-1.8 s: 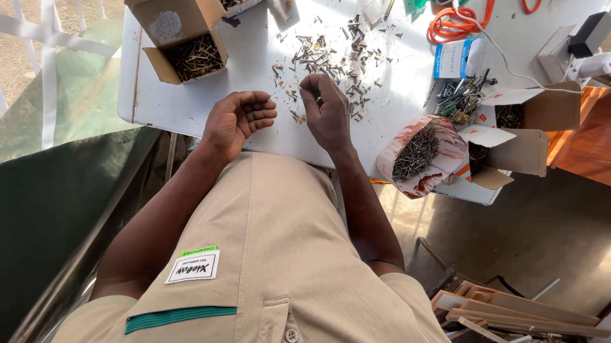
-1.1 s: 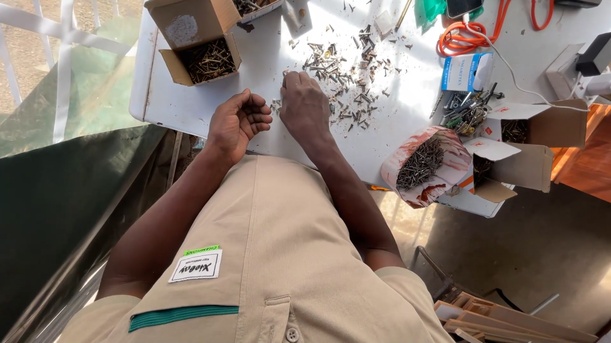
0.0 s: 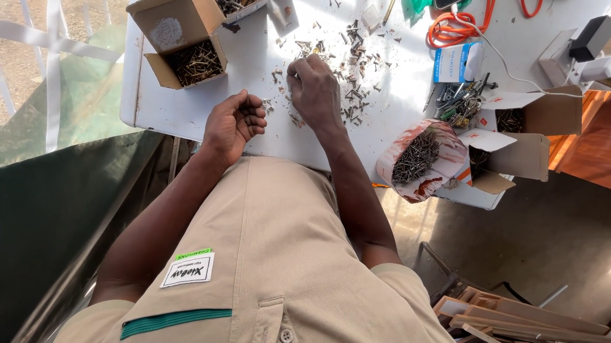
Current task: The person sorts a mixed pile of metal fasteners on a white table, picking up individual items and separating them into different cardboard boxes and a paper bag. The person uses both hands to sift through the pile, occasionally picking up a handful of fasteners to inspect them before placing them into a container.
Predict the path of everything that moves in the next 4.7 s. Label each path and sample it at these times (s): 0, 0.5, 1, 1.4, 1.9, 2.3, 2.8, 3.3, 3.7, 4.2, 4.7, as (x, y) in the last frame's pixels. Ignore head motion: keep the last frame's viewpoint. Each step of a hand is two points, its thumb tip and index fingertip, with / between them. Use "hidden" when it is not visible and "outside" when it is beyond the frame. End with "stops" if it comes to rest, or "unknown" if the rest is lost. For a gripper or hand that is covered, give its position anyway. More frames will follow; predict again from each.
handful of small metal screws: (243, 116) (246, 110) (251, 111) (257, 110) (257, 113) (257, 114) (263, 121) (244, 114) (242, 116) (265, 116) (269, 117)
left hand: (244, 92)/(259, 103) (246, 88)/(260, 100) (253, 94)/(268, 85) (254, 97)/(276, 90) (259, 96)/(275, 83) (256, 93)/(277, 92) (270, 99)/(290, 101) (246, 106)/(260, 90) (245, 106)/(256, 94) (268, 99)/(283, 96) (276, 95)/(289, 100)
right hand: (290, 77)/(293, 76) (284, 93)/(281, 92) (359, 78)/(360, 77) (333, 102)/(333, 97) (330, 112)/(331, 105) (324, 108)/(323, 106) (309, 106)/(307, 105) (297, 100)/(298, 100) (299, 101)/(299, 102) (299, 106)/(294, 99) (283, 111)/(279, 100)

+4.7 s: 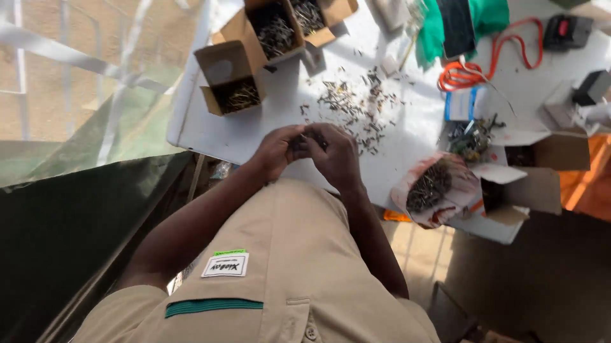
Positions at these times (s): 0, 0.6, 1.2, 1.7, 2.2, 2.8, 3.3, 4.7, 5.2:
handful of small metal screws: (294, 145) hidden hidden (302, 136) (291, 142) (308, 141) (302, 140) stops
left hand: (302, 126)/(312, 131) (314, 138)/(319, 139) (319, 141)/(315, 144) (308, 121)/(310, 130) (294, 135)/(296, 140) (312, 130)/(331, 133) (311, 119)/(327, 123) (306, 130)/(321, 127) (319, 139)/(328, 137)
right hand: (309, 138)/(308, 129) (324, 144)/(326, 130) (324, 150)/(328, 130) (357, 172)/(355, 169) (367, 127)/(371, 128) (379, 132)/(373, 128) (393, 134)/(391, 127) (368, 129)/(366, 130) (323, 146)/(316, 143)

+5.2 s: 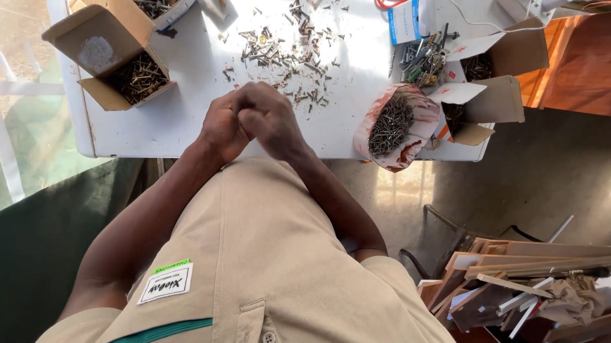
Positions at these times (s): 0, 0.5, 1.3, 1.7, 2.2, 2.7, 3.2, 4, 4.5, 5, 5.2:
handful of small metal screws: (230, 113) (229, 110) (230, 116) (222, 110) (191, 115) hidden hidden hidden (186, 112) (178, 128) hidden
left hand: (251, 106)/(260, 102) (232, 83)/(235, 104) (233, 102)/(250, 88) (223, 99)/(233, 94) (189, 98)/(204, 100) (235, 104)/(227, 105) (227, 109)/(222, 113) (209, 102)/(199, 108) (184, 93)/(188, 111) (186, 102)/(200, 115) (216, 115)/(205, 127)
right hand: (249, 117)/(240, 116) (314, 69)/(319, 68) (348, 68)/(345, 69) (327, 45)/(331, 39) (326, 43)/(322, 47) (350, 52)/(347, 62) (327, 49)/(327, 48) (323, 38)/(324, 39) (322, 42)/(324, 40) (352, 54)/(352, 57) (324, 71)/(324, 68)

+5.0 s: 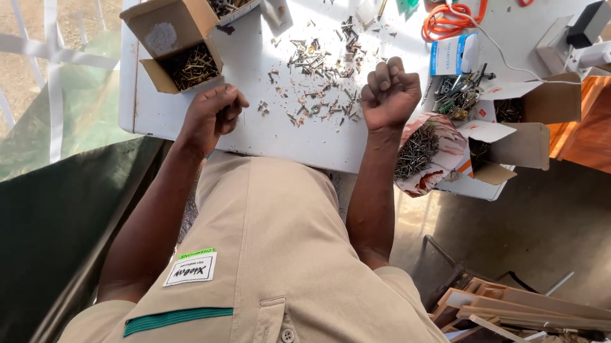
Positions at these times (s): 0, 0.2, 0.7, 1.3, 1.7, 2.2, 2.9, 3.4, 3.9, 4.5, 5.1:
handful of small metal screws: (221, 114) hidden hidden hidden hidden (268, 108) (275, 104) (281, 104) (275, 107) (268, 110) (265, 107)
left hand: (234, 91)/(244, 106) (256, 108)/(244, 118) (261, 110)/(261, 109) (226, 98)/(231, 96) (227, 98)/(229, 108) (262, 84)/(282, 88) (282, 69)/(299, 72) (295, 94)/(312, 61) (283, 88)/(306, 65) (286, 101)/(301, 60) (278, 101)/(288, 70)
right hand: (397, 74)/(396, 77) (368, 85)/(369, 82) (342, 82)/(341, 79) (282, 106)/(281, 103) (265, 110)/(266, 111) (305, 91)/(299, 91) (351, 118)/(359, 113) (359, 119)/(358, 113) (376, 132)/(370, 122) (349, 106)/(351, 104) (362, 114)/(362, 111)

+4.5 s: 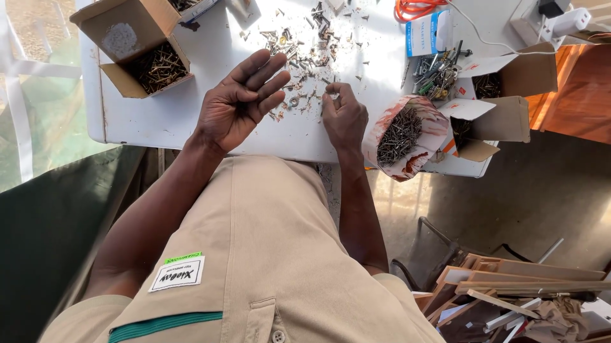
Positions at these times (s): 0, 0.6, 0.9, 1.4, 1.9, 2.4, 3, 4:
handful of small metal screws: (240, 109) (237, 105) (239, 106) (235, 104) (233, 102) (231, 100) (228, 100) (211, 111)
left hand: (256, 98)/(268, 54) (249, 98)/(257, 65) (251, 97)/(258, 70) (246, 93)/(250, 68) (251, 88)/(265, 73) (228, 66)/(236, 93) (237, 82)/(250, 56) (213, 97)/(218, 97)
right hand: (325, 96)/(327, 94) (338, 104)/(337, 101) (311, 96)/(317, 107) (321, 101)/(319, 100) (247, 99)/(240, 101) (294, 59)/(304, 52) (272, 59)/(272, 49) (248, 66)/(251, 60)

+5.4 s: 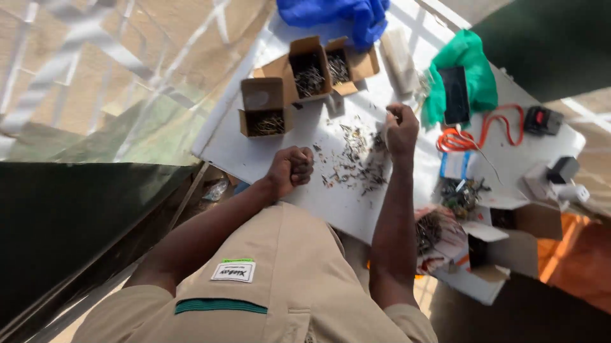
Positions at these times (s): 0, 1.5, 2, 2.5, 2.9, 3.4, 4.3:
handful of small metal screws: hidden (306, 169) (308, 169) (313, 163) (315, 163) (325, 162) hidden
left hand: (303, 157)/(307, 161) (316, 163)/(318, 166) (317, 163)/(319, 166) (314, 153)/(323, 159) (314, 154)/(323, 159) (323, 138)/(350, 139) (408, 186)/(421, 185)
right hand: (389, 113)/(389, 109) (382, 117)/(385, 118) (404, 121)/(400, 122) (374, 123)/(375, 123) (371, 117)/(372, 117) (373, 154)/(369, 156) (369, 156)/(370, 161)

